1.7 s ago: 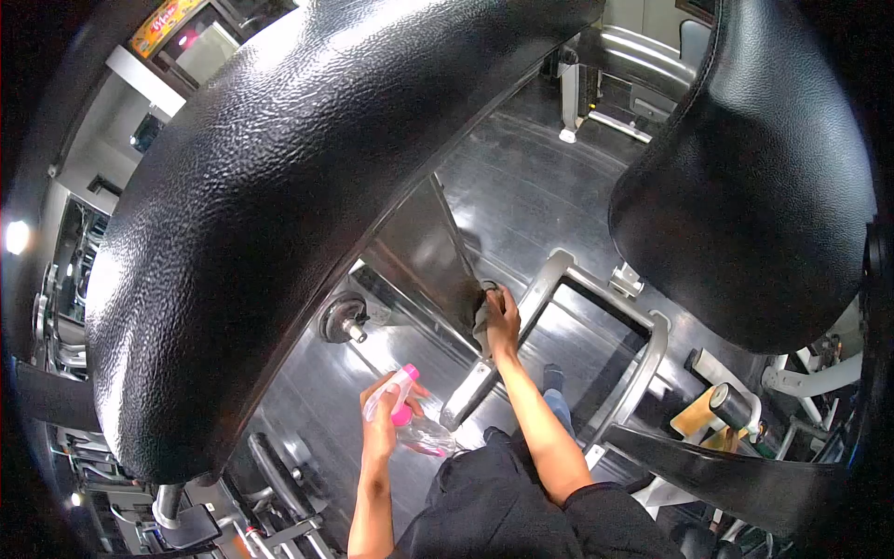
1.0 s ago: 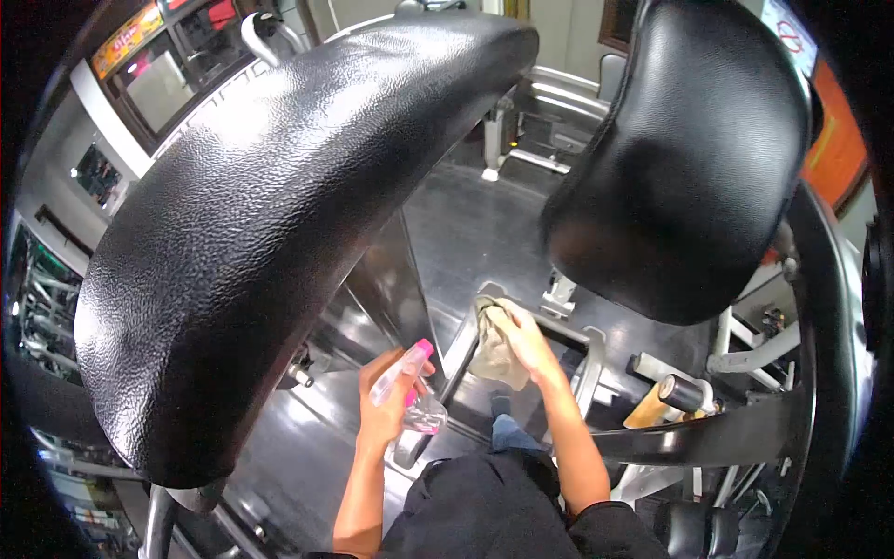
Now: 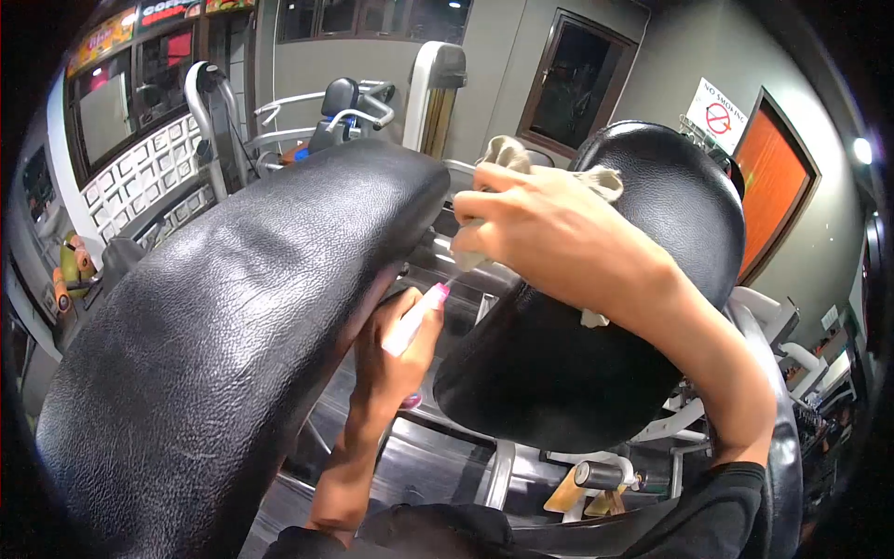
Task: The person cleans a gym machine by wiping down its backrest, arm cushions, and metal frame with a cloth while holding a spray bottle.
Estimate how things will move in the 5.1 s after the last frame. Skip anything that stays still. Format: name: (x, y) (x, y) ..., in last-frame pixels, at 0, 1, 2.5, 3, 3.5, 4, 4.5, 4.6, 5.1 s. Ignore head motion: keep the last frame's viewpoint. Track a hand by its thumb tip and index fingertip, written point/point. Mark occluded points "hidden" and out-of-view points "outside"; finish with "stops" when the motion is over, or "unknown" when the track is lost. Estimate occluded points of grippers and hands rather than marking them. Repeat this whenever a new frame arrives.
clear spray bottle with pink nozzle: (415, 342) (390, 356) (408, 389) (483, 337) (532, 226) (528, 282) (522, 283) (522, 284) (517, 290)
gray-green cloth: (528, 203) (515, 284) (538, 250) (708, 268) (692, 265) (680, 211) (687, 204) (667, 189) (676, 179)
left hand: (431, 302)/(423, 319) (400, 339)/(412, 328) (418, 357)/(437, 359) (509, 253)/(530, 275) (564, 86)/(576, 157) (559, 163)/(575, 240) (491, 146)/(580, 237) (505, 156)/(584, 241) (545, 180)/(565, 259)
right hand: (500, 236)/(477, 233) (503, 244)/(506, 241) (560, 250)/(511, 202) (725, 245)/(718, 189) (700, 238)/(703, 198) (688, 154)/(693, 134) (676, 162)/(665, 137) (657, 122)/(648, 108) (659, 128)/(652, 116)

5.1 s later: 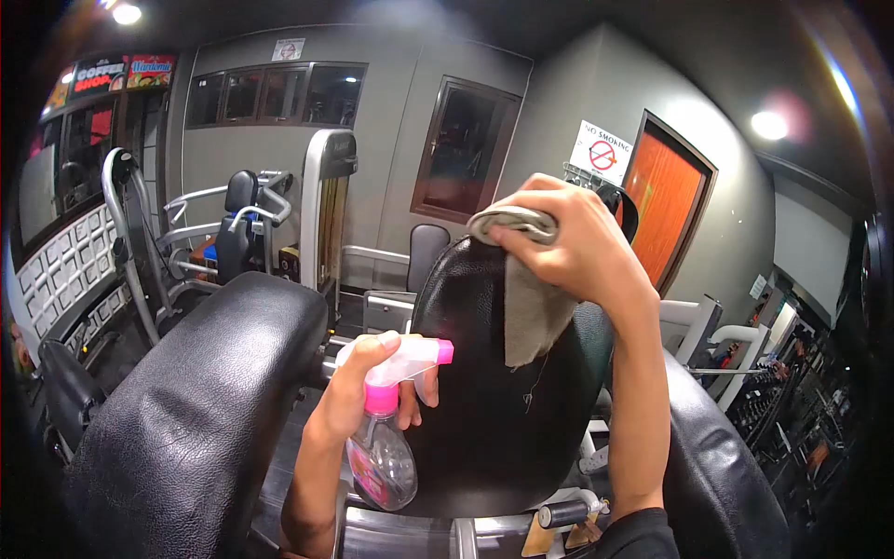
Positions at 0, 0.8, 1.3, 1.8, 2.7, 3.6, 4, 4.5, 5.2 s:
clear spray bottle with pink nozzle: (383, 422) (452, 425) (495, 421) (496, 422) (492, 431) (509, 450) (493, 450) (482, 454) (420, 466)
gray-green cloth: (527, 279) (550, 296) (607, 342) (598, 316) (600, 363) (594, 419) (603, 340) (600, 351) (589, 336)
left hand: (387, 326)/(426, 381) (447, 317)/(485, 370) (512, 320)/(523, 372) (522, 338)/(521, 378) (502, 338)/(499, 377) (532, 380)/(512, 409) (507, 380)/(509, 407) (496, 386)/(509, 412) (405, 390)/(438, 412)
right hand: (502, 235)/(497, 219) (536, 244)/(530, 216) (612, 300)/(622, 281) (612, 270)/(617, 259) (617, 320)/(606, 326) (579, 411)/(600, 386) (596, 329)/(611, 298) (598, 329)/(614, 305) (589, 308)/(604, 284)

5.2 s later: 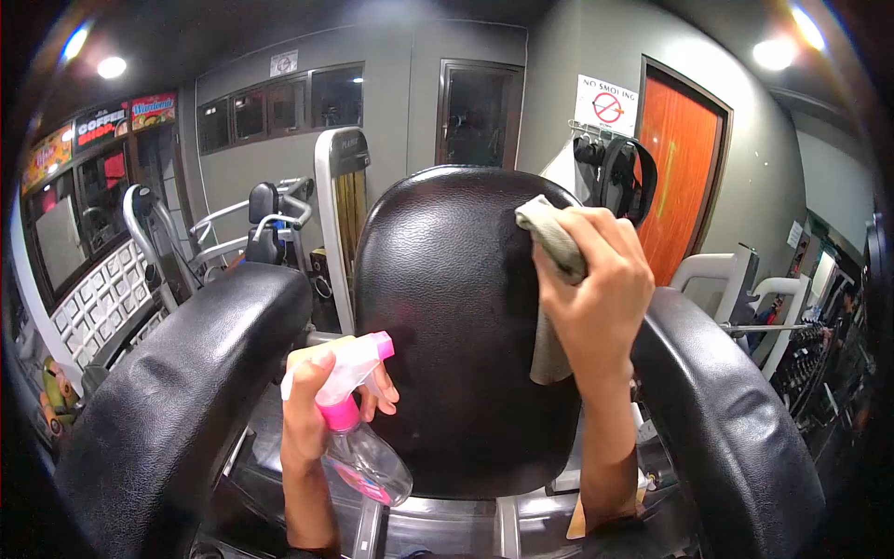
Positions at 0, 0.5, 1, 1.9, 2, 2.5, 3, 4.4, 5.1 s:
clear spray bottle with pink nozzle: (348, 426) (297, 404) (286, 422) (282, 446) (285, 452) (295, 470) (300, 478) (315, 518) (401, 471)
gray-green cloth: (550, 279) (536, 282) (470, 295) (379, 334) (377, 303) (386, 348) (365, 352) (481, 388) (540, 323)
left hand: (316, 342)/(381, 373) (262, 328)/(331, 359) (265, 358)/(323, 375) (272, 389)/(322, 411) (278, 398)/(327, 419) (294, 421)/(339, 439) (300, 426)/(344, 448) (294, 478)/(353, 488) (386, 412)/(433, 424)
right hand: (548, 246)/(557, 214) (534, 248)/(540, 211) (467, 268)/(463, 231) (359, 327)/(361, 302) (350, 277)/(365, 253) (359, 350)/(354, 339) (357, 327)/(363, 323) (489, 367)/(466, 333) (537, 291)/(550, 257)

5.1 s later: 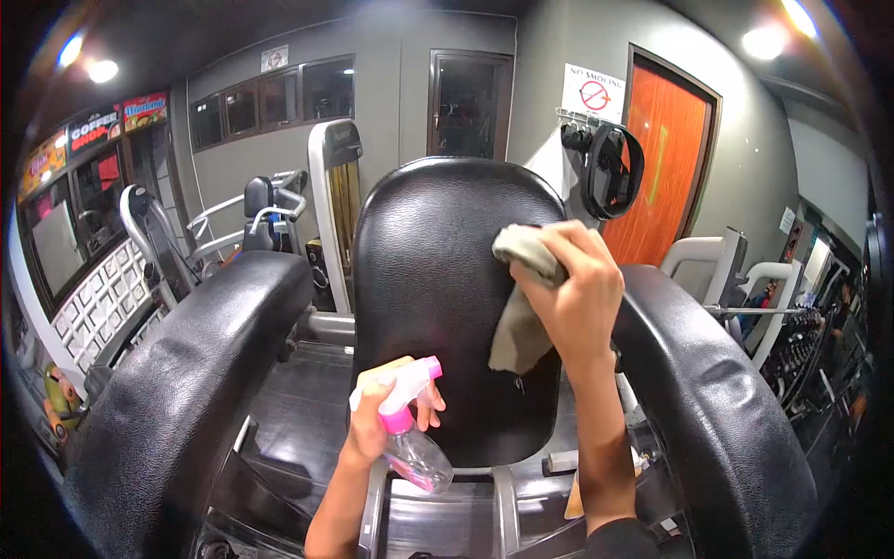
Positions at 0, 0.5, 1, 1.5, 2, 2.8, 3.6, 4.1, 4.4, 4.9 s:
clear spray bottle with pink nozzle: (404, 429) (422, 425) (434, 426) (458, 418) (458, 424) (455, 424) (448, 430) (443, 433) (429, 444) (373, 452)
gray-green cloth: (522, 293) (533, 342) (541, 380) (552, 383) (566, 324) (560, 344) (560, 403) (537, 374) (538, 414) (479, 417)
left hand: (390, 374)/(432, 387) (408, 366)/(440, 384) (417, 372)/(445, 387) (429, 368)/(470, 378) (435, 383)/(469, 391) (442, 373)/(463, 393) (442, 380)/(460, 396) (440, 385)/(462, 400) (427, 400)/(451, 412) (358, 407)/(401, 423)
right hand: (519, 265)/(529, 236) (531, 324)/(539, 293) (535, 367)/(545, 333) (545, 373)/(560, 343) (573, 280)/(571, 268) (562, 298)/(555, 296) (549, 393)/(562, 372) (529, 368)/(538, 335) (535, 410)/(539, 380) (486, 421)/(471, 391)

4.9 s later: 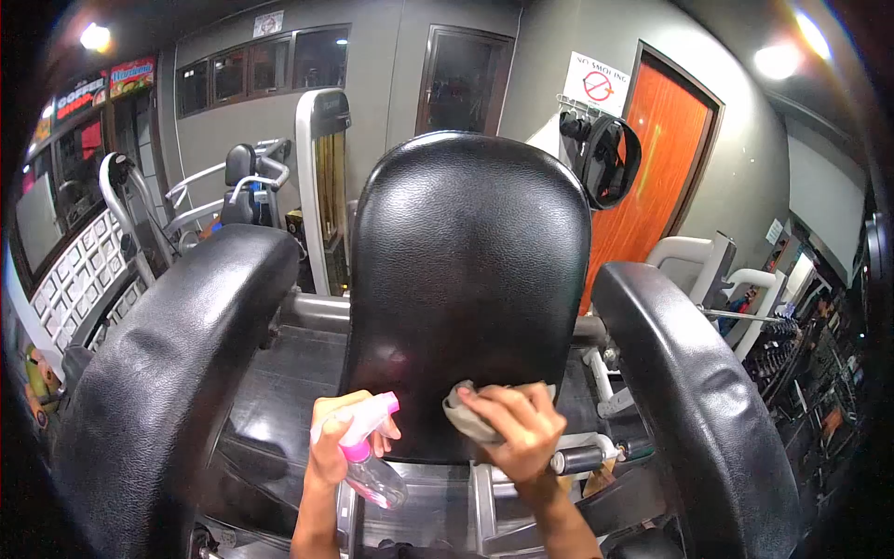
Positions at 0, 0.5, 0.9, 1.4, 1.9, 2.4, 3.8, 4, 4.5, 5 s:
clear spray bottle with pink nozzle: (362, 456) (310, 468) (290, 478) (283, 482) (283, 480) (290, 477) (301, 491) (308, 496) (346, 503) (392, 525)
gray-green cloth: (472, 416) (420, 421) (391, 396) (377, 382) (381, 325) (390, 328) (409, 409) (405, 453) (425, 444) (473, 427)
left hand: (346, 409)/(389, 422) (283, 427)/(337, 432) (260, 438)/(314, 446) (256, 442)/(309, 455) (255, 435)/(311, 454) (275, 431)/(315, 453) (275, 452)/(321, 464) (280, 456)/(329, 470) (316, 462)/(361, 470) (361, 494)/(398, 489)
right hand: (478, 420)/(467, 391) (432, 420)/(420, 397) (403, 406)/(387, 376) (391, 391)/(368, 367) (357, 334)/(358, 331) (340, 339)/(342, 331) (417, 410)/(398, 384) (414, 456)/(387, 438) (432, 446)/(414, 423) (474, 431)/(469, 404)

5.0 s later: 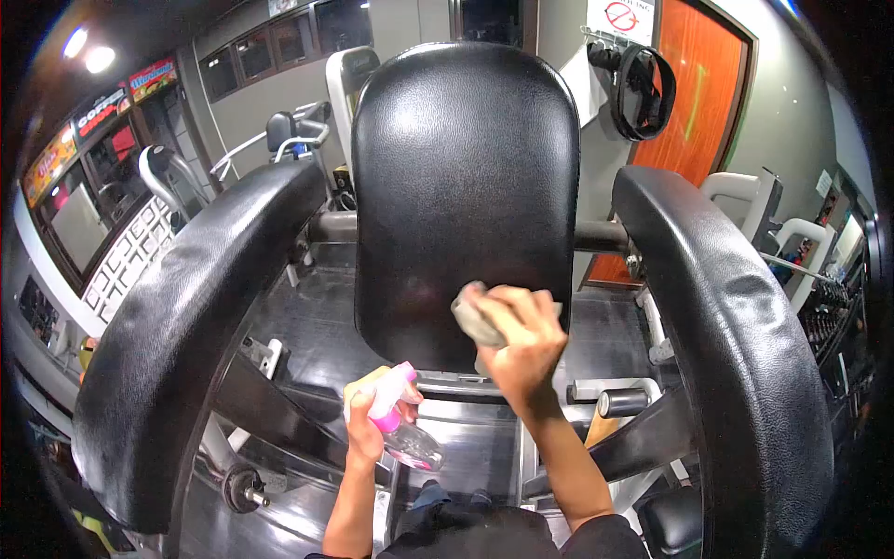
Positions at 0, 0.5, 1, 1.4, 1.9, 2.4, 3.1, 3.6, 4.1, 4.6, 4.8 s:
clear spray bottle with pink nozzle: (397, 423) (417, 440) (430, 434) (456, 390) (472, 376) (469, 380) (472, 379) (471, 380) (472, 381) (469, 409) (463, 415)
gray-green cloth: (482, 321) (520, 307) (548, 307) (539, 364) (549, 360) (569, 309) (569, 313) (560, 357) (541, 387) (543, 362) (531, 385)
left hand: (366, 383)/(409, 388) (389, 397)/(429, 401) (405, 391)/(442, 399) (433, 336)/(469, 349) (464, 340)/(488, 352) (459, 350)/(486, 357) (465, 346)/(486, 362) (468, 346)/(487, 360) (473, 345)/(489, 358) (465, 368)/(482, 381) (459, 373)/(475, 387)
right hand: (485, 328)/(474, 293) (519, 302)/(517, 272) (543, 296)/(548, 270) (533, 357)/(534, 336) (543, 351)/(557, 329) (571, 279)/(578, 266) (563, 282)/(562, 283) (563, 325)/(564, 324) (538, 373)/(553, 360) (541, 348)/(553, 337) (527, 377)/(536, 364)

